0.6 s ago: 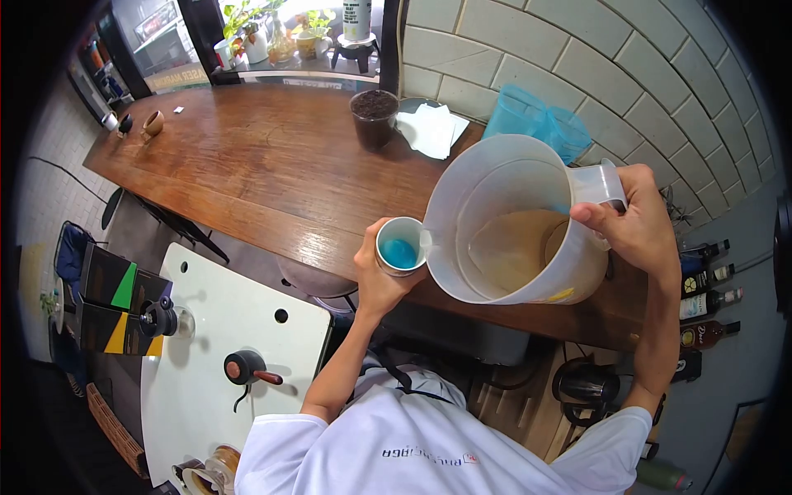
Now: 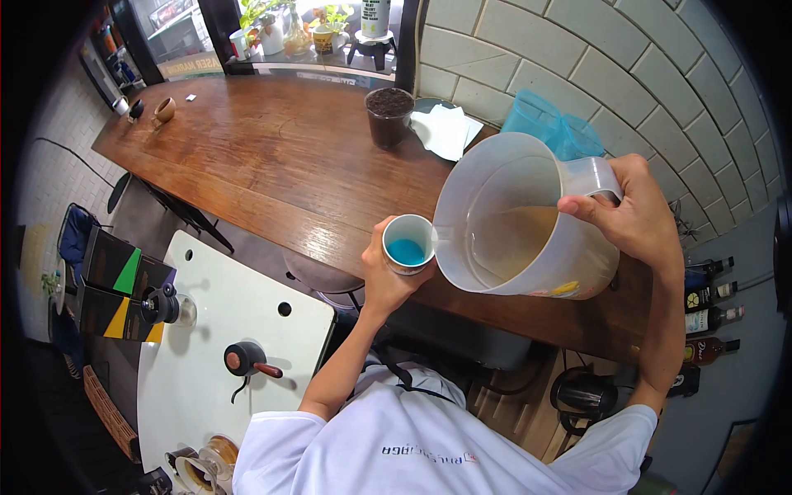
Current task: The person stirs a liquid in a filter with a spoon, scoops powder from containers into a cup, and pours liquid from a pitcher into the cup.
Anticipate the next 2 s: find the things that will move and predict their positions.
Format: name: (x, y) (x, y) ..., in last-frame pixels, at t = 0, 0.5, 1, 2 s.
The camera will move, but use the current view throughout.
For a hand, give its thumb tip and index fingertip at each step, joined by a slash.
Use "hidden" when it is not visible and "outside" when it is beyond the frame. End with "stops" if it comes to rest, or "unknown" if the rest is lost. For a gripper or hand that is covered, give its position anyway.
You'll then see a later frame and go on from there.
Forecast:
right hand: (553, 208)/(587, 208) (531, 208)/(569, 199) stops

